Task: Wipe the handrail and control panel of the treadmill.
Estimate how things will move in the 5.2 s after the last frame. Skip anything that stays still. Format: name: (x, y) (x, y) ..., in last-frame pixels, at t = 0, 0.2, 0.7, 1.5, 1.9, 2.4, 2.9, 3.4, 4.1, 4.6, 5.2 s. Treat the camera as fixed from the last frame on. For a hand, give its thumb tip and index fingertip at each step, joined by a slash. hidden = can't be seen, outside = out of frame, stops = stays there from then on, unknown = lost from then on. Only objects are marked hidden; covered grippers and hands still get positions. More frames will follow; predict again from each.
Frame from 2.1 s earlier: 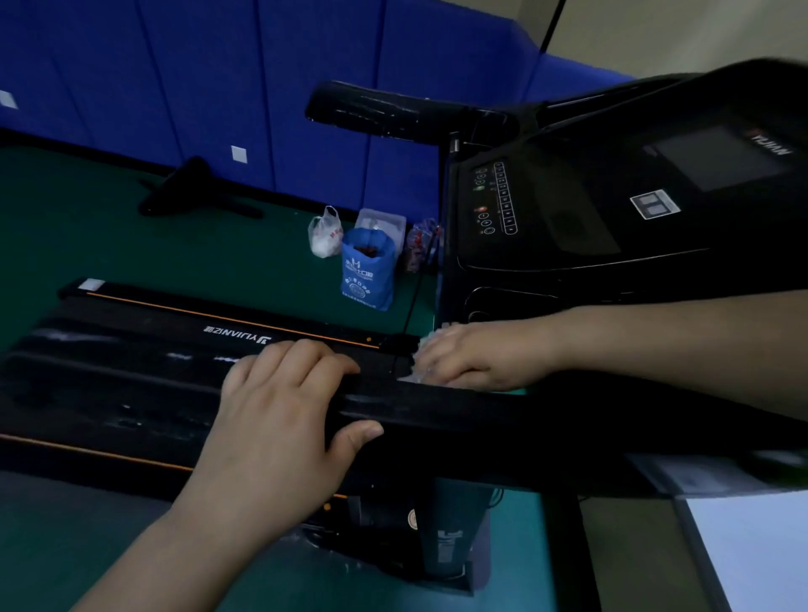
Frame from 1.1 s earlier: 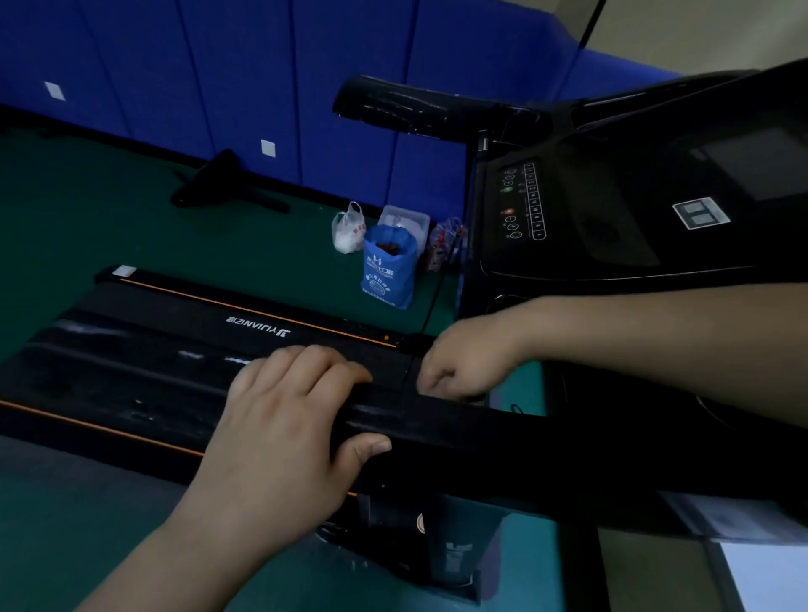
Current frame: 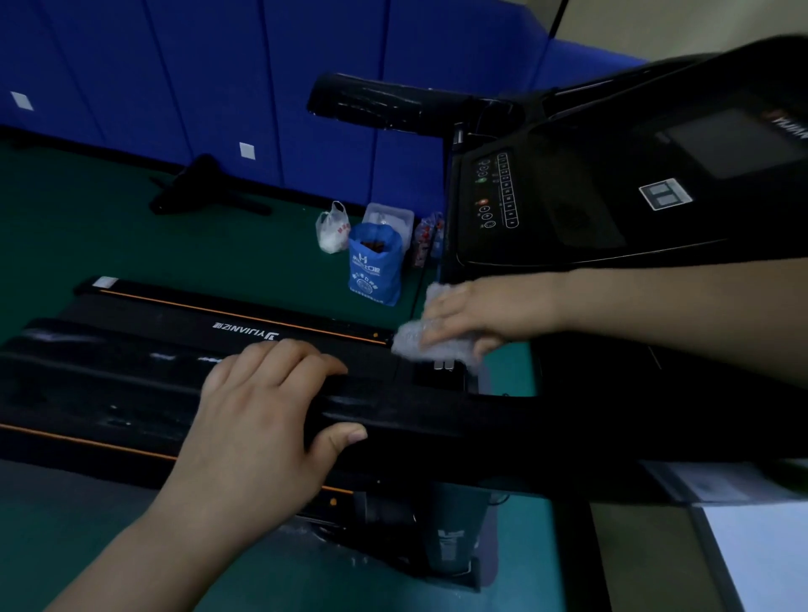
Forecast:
gray cleaning cloth: (432, 337) (430, 369) (452, 275) (437, 386) (490, 445) (359, 400) (421, 403) (164, 344) (178, 398) (380, 465) (313, 441)
left hand: (360, 426)/(338, 379) (361, 425)/(339, 378) (358, 427)/(337, 379) (354, 429)/(337, 379) (507, 424)/(480, 368) (383, 435)/(350, 375) (436, 431)/(420, 377) (196, 342)/(184, 354) (166, 392)/(190, 364) (431, 460)/(361, 440) (362, 444)/(302, 431)
right hand: (455, 362)/(418, 336) (448, 399)/(413, 377) (479, 294)/(450, 264) (458, 433)/(421, 372) (519, 489)/(510, 359) (533, 467)/(543, 380) (533, 465)/(542, 381) (533, 466)/(540, 384) stops

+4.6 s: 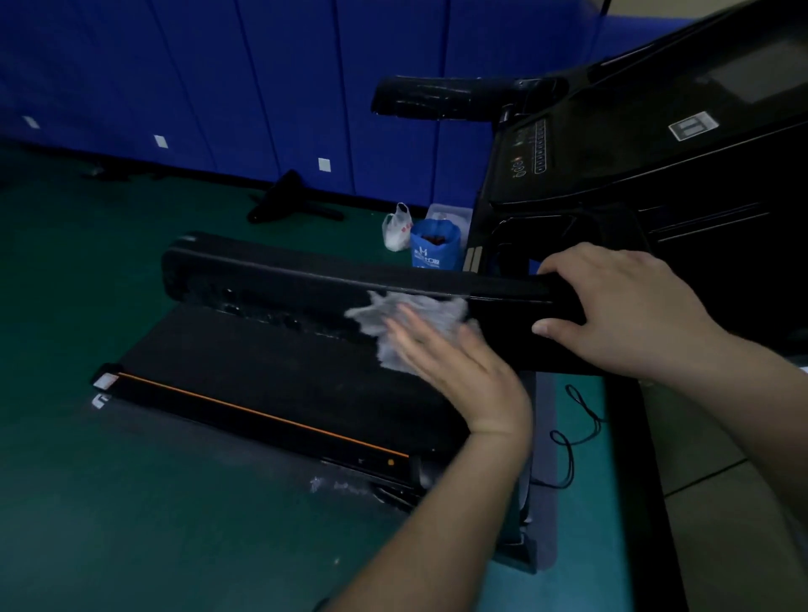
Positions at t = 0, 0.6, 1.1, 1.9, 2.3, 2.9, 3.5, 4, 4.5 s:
gray cleaning cloth: (407, 323) (359, 312) (242, 294) (152, 277) (202, 295) (257, 310) (382, 341) (269, 251) (184, 221)
left hand: (446, 321)/(393, 305) (395, 315)/(352, 307) (262, 288)/(234, 296) (157, 281)/(151, 286) (203, 287)/(192, 290) (266, 311)/(248, 321) (375, 334)/(352, 334) (329, 246)/(324, 246) (161, 215)/(186, 241)
right hand: (529, 323)/(537, 265) (531, 324)/(537, 269) (509, 319)/(510, 264) (360, 302)/(366, 259) (357, 300)/(362, 263) (361, 302)/(363, 261) (366, 300)/(365, 259) (361, 300)/(365, 254) (361, 299)/(359, 257)

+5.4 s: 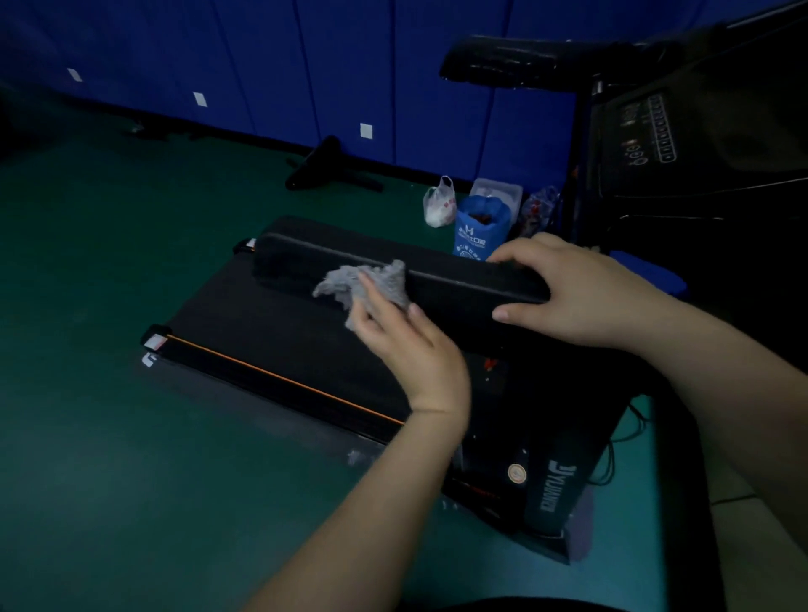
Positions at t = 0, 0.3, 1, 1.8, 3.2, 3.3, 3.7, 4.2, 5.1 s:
gray cleaning cloth: (366, 286) (492, 351) (471, 342) (394, 299) (277, 304) (262, 269) (329, 323) (441, 340) (259, 341)
left hand: (409, 306)/(358, 274) (525, 369)/(483, 333) (478, 359)/(471, 352) (394, 301)/(367, 293) (260, 314)/(256, 304) (254, 272)/(230, 262) (303, 323)/(297, 314) (427, 341)/(426, 339) (248, 310)/(252, 306)
right hand: (489, 312)/(483, 261) (491, 300)/(482, 256) (497, 273)/(484, 252) (497, 272)/(484, 251) (498, 274)/(482, 255) (496, 275)/(481, 255) (497, 272)/(481, 253) (497, 273)/(482, 251) (463, 254)/(456, 242)

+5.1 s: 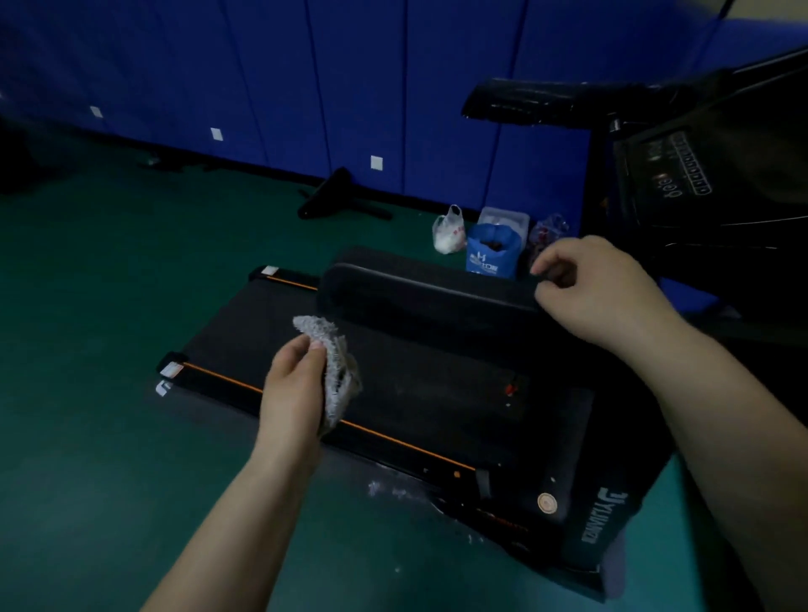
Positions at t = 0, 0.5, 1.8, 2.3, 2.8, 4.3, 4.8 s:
gray cleaning cloth: (333, 368) (319, 253) (388, 252) (407, 309) (435, 318) (520, 367) (516, 382)
left hand: (325, 338)/(324, 334) (317, 232)/(327, 224) (404, 235)/(418, 239) (416, 297)/(433, 303) (449, 302)/(444, 325) (544, 350)/(557, 366) (553, 374)/(566, 391)
right hand: (536, 283)/(528, 272) (436, 253)/(452, 240) (452, 270)/(486, 274) (464, 276)/(493, 298) (464, 272)/(490, 287) (461, 270)/(483, 274) (462, 272)/(479, 273)

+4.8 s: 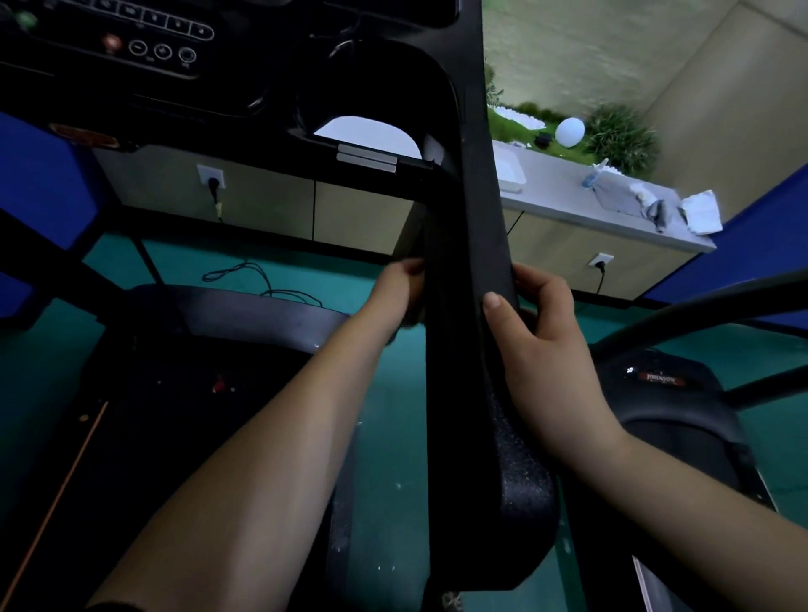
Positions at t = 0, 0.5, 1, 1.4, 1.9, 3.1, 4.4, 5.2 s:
gray cleaning cloth: (415, 308) (472, 152) (422, 287) (293, 202) (341, 156) (352, 61) (471, 40) (477, 114)
left hand: (426, 266)/(431, 262) (463, 139)/(474, 133) (423, 261)/(434, 258) (278, 176)/(287, 162) (329, 178)/(349, 112) (320, 75)/(352, 31) (477, 39)/outside (477, 107)/(494, 91)
right hand: (488, 291)/(502, 265) (487, 289)/(506, 263) (487, 291)/(506, 262) (456, 240)/(491, 209) (454, 235)/(490, 200) (454, 202)/(491, 171) (450, 188)/(477, 158) (446, 185)/(506, 152)

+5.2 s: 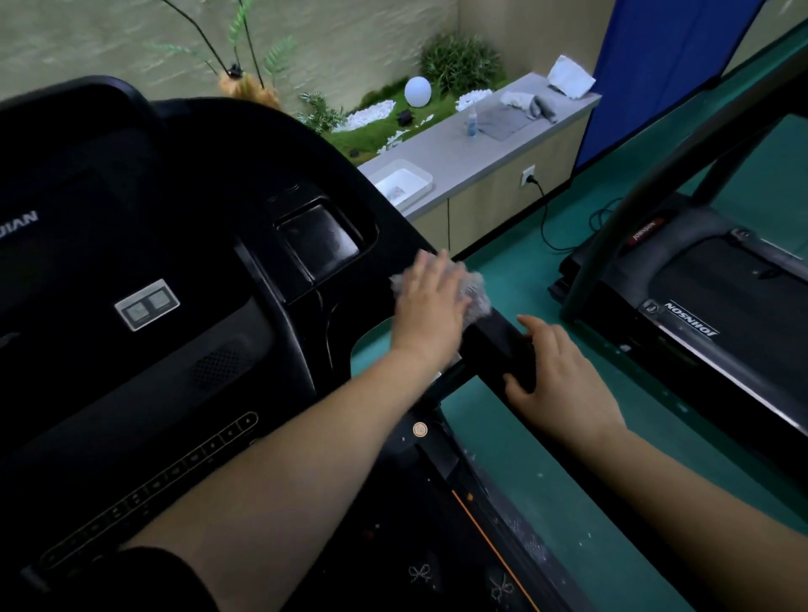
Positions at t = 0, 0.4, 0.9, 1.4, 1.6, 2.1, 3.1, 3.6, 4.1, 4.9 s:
gray cleaning cloth: (462, 290) (305, 390) (259, 414) (33, 562) (120, 477) (310, 485) (276, 542) outside (246, 536) (312, 517)
left hand: (462, 290)/(455, 259) (291, 386)/(279, 358) (290, 431)/(289, 395) (67, 552)/(64, 525) (156, 465)/(164, 462) (315, 520)/(321, 485) (270, 550)/(263, 535) outside (258, 533)/(226, 550) (289, 526)/(283, 501)
right hand: (506, 381)/(520, 320) (444, 402)/(433, 363) (391, 433)/(384, 397) (388, 429)/(383, 395) (387, 429)/(383, 395) (386, 426)/(382, 392) (389, 426)/(384, 392) (392, 426)/(386, 393) (392, 424)/(384, 391) (397, 422)/(371, 386)

